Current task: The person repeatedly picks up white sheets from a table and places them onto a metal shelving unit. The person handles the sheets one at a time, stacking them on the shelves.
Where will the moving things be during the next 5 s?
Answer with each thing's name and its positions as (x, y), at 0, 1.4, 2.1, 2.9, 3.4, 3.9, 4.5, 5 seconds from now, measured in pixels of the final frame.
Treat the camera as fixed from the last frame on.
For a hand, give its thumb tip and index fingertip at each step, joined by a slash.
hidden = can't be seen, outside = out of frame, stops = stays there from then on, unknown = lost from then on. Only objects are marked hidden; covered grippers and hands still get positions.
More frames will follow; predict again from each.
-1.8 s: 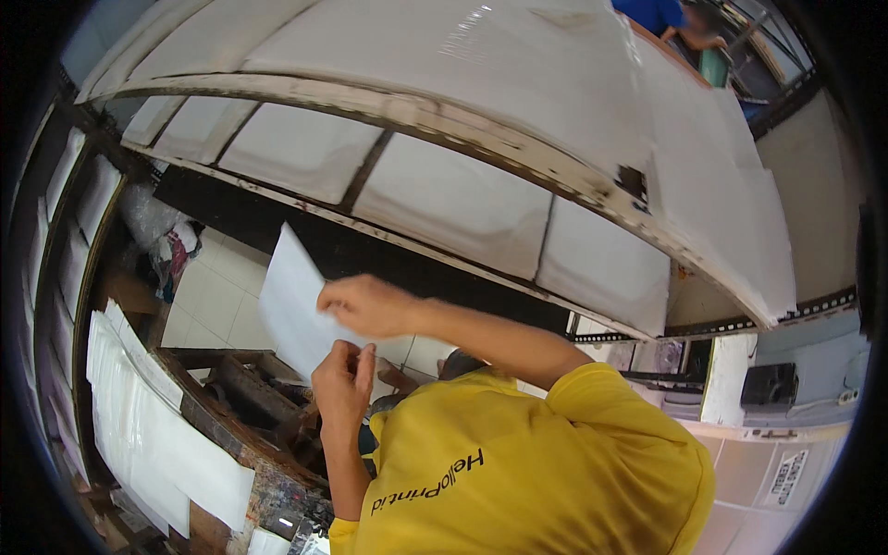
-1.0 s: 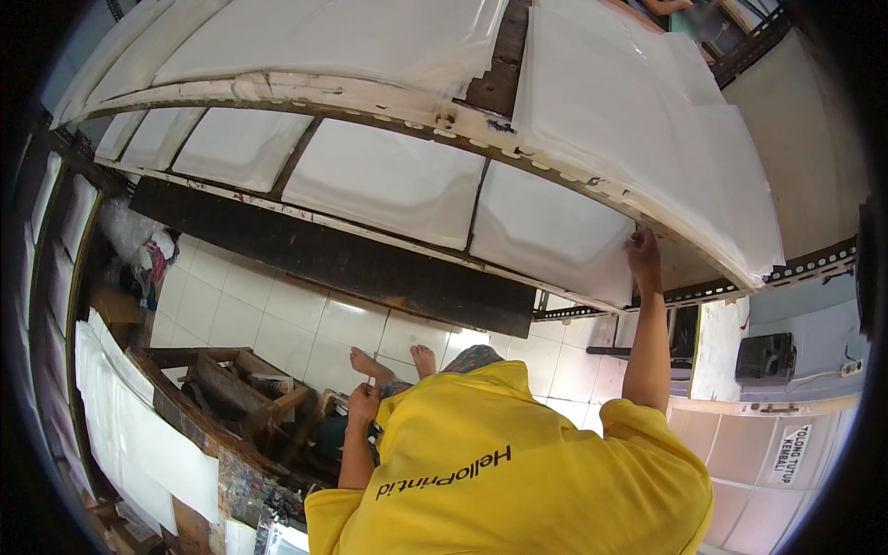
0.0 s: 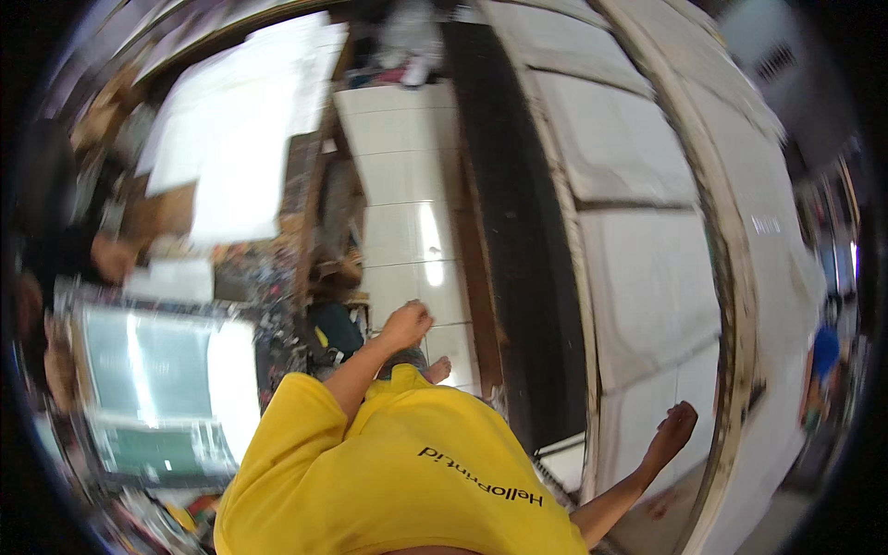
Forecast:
white printed plastic sheet: hidden (264, 177) (498, 174) (641, 273) (641, 284) (632, 241) stops
left hand: (432, 317)/(426, 316) (326, 155)/(322, 166) (501, 226)/(486, 223) (378, 296)/(368, 303) (378, 288)/(370, 296) (377, 293)/(370, 299) (380, 217)/(377, 222) (324, 192)/(322, 196)
right hand: (677, 406)/(681, 400) (434, 198)/(433, 188) (527, 169)/(531, 159) (712, 346)/(713, 348) (709, 356)/(710, 359) (715, 300)/(719, 298) (475, 196)/(470, 187) (461, 271)/(459, 274)

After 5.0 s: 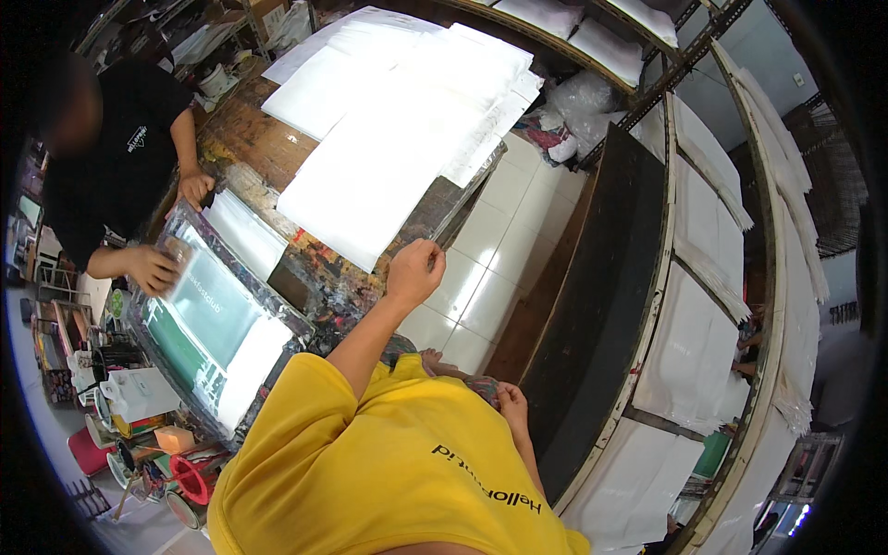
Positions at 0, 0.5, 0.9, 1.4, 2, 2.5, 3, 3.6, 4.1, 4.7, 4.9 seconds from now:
white printed plastic sheet: (246, 233) (246, 233) (246, 233) (246, 233) (274, 200) (295, 196) (380, 217) (459, 264) (569, 340) (657, 457) (646, 480)
left hand: (440, 255)/(435, 256) (442, 256)/(436, 259) (441, 258)/(436, 257) (436, 258)/(430, 253) (377, 191)/(360, 188) (367, 177)/(356, 174) (457, 250)/(451, 242) (508, 342)/(505, 334) (530, 389)/(532, 377) (521, 336)/(518, 330) (519, 337)/(516, 331)
right hand: (500, 385)/(496, 384) (508, 394)/(505, 397) (511, 388)/(507, 392) (518, 387)/(514, 388) (513, 395)/(509, 396) (520, 402)/(517, 402) (524, 352)/(521, 351) (522, 335)/(524, 310) (584, 358)/(586, 356) (605, 541)/(607, 543) (587, 548)/(590, 552)

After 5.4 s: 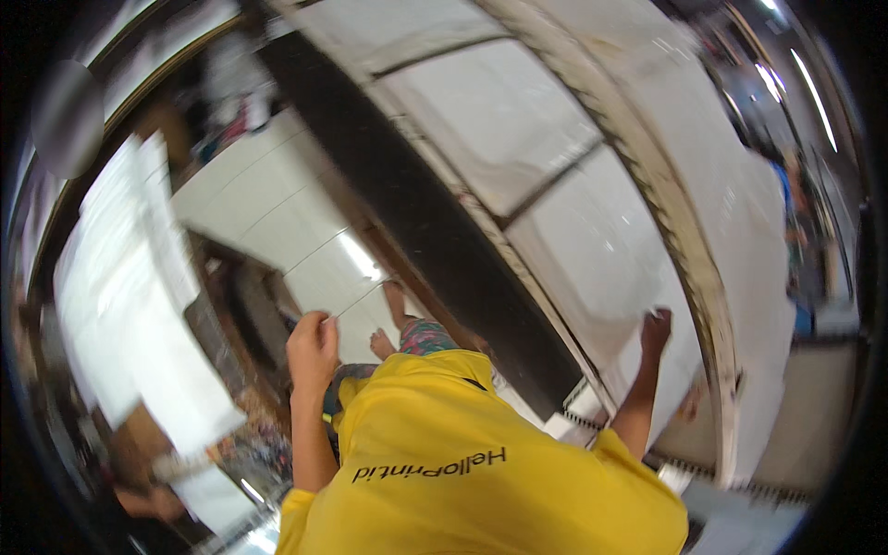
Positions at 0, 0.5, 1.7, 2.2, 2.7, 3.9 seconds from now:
white printed plastic sheet: hidden (203, 532) (189, 392) (297, 94) (474, 105) (449, 67)
left hand: (330, 320)/(325, 317) (214, 341)/(211, 345) (207, 334)/(200, 333) (292, 217)/(277, 198) (285, 289)/(278, 284) (290, 292)/(282, 287)
right hand: (649, 313)/(656, 307) (499, 209)/(493, 198) (268, 272)/(247, 248) (378, 90)/(370, 80) (617, 132)/(619, 131) (617, 148)/(623, 146)

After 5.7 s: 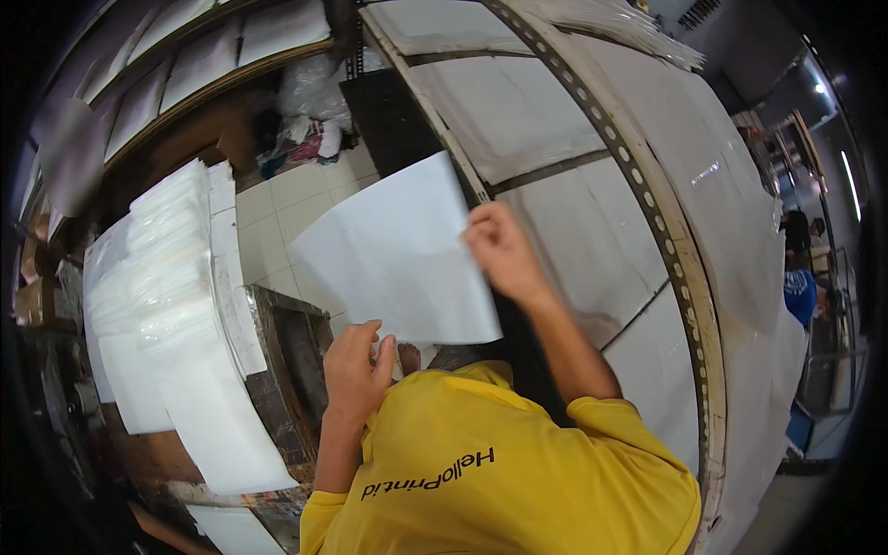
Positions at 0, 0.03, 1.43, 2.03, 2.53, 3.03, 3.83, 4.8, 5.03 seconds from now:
white printed plastic sheet: (400, 257) (425, 243) (566, 198) stops
white printed plastic sheet: hidden hidden hidden (209, 551) (209, 551) (209, 551) (206, 453) (199, 349) (242, 285)
left hand: (388, 337)/(379, 324) (389, 336)/(380, 322) (351, 353)/(343, 346) (291, 395)/(278, 395) (294, 386)/(285, 389) (238, 403)/(236, 403) (245, 418)/(237, 427) (281, 309)/(272, 312) (289, 296)/(274, 290)
right hand: (464, 238)/(468, 227) (497, 222)/(502, 211) (598, 259)/(602, 254) (393, 314)/(393, 315) (421, 277)/(427, 282) (397, 285)/(401, 286) (380, 274)/(386, 275) (273, 296)/(266, 292) (280, 255)/(270, 252)

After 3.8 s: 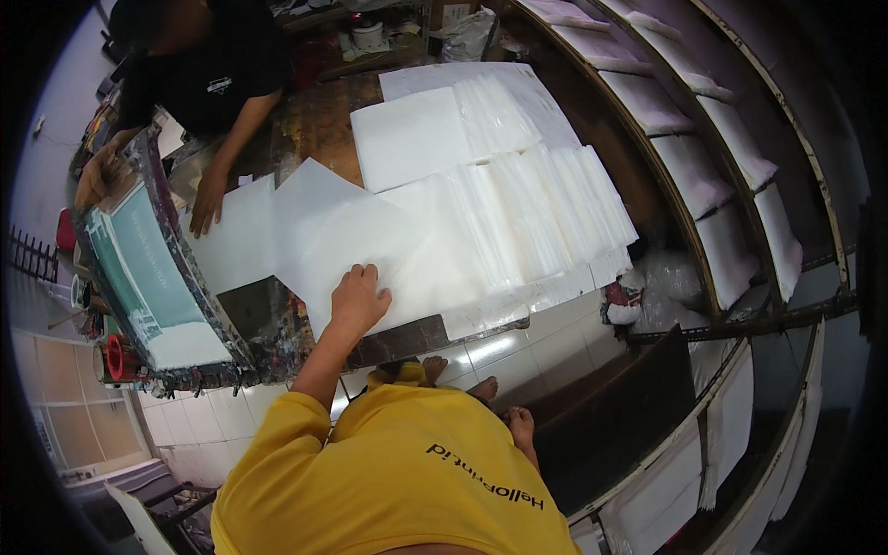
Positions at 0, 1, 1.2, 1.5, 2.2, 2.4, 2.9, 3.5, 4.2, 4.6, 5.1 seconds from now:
white printed plastic sheet: (340, 236) (495, 323) (541, 340) (639, 412) (622, 506) (618, 511) (617, 509) (664, 496) stops
white printed plastic sheet: hidden hidden hidden hidden hidden hidden hidden (272, 239) (272, 239) (324, 254) (360, 249)
left hand: (383, 291)/(371, 277) (516, 375)/(515, 367) (530, 385)/(536, 371) (522, 367)/(531, 360) (532, 372)/(537, 367) (535, 372)/(538, 368) (528, 377)/(531, 372) (515, 359)/(515, 346) (368, 265)/(355, 241) (374, 287)/(361, 281) (379, 280)/(373, 281)
right hand: (513, 406)/(510, 410) (528, 367)/(529, 353) (562, 367)/(563, 353) (679, 430)/(681, 426) outside outside outside (701, 477)/(702, 474) (622, 357)/(621, 353) (601, 372)/(600, 367) (530, 339)/(530, 330)

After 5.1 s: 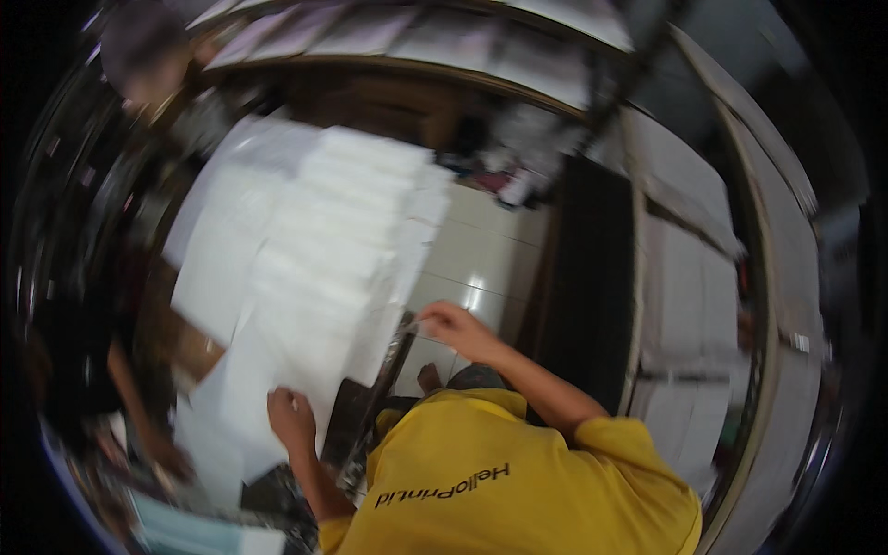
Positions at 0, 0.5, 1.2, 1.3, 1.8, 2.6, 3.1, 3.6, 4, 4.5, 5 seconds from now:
white printed plastic sheet: (257, 395) (432, 307) (642, 264) (659, 260) (681, 302) stops
white printed plastic sheet: hidden hidden hidden hidden hidden (213, 446) (213, 446) (213, 446) (213, 446) (253, 363) (239, 383)
left hand: (294, 396)/(292, 400) (462, 366)/(453, 364) (432, 361)/(424, 359) (428, 368)/(422, 365) (428, 360)/(420, 359) (425, 379)/(413, 375) (344, 394)/(336, 394) (304, 395)/(297, 394) (282, 399)/(266, 398) (286, 391)/(265, 388) (281, 384)/(276, 386)
right hand: (424, 326)/(419, 317) (473, 319)/(476, 303) (699, 268)/(702, 257) (719, 289)/(726, 281) (699, 358)/(708, 357) (711, 330)/(715, 324) (539, 266)/(539, 266) (494, 301)/(493, 301) (496, 305)/(495, 305) (491, 316)/(489, 315) (470, 322)/(469, 319)

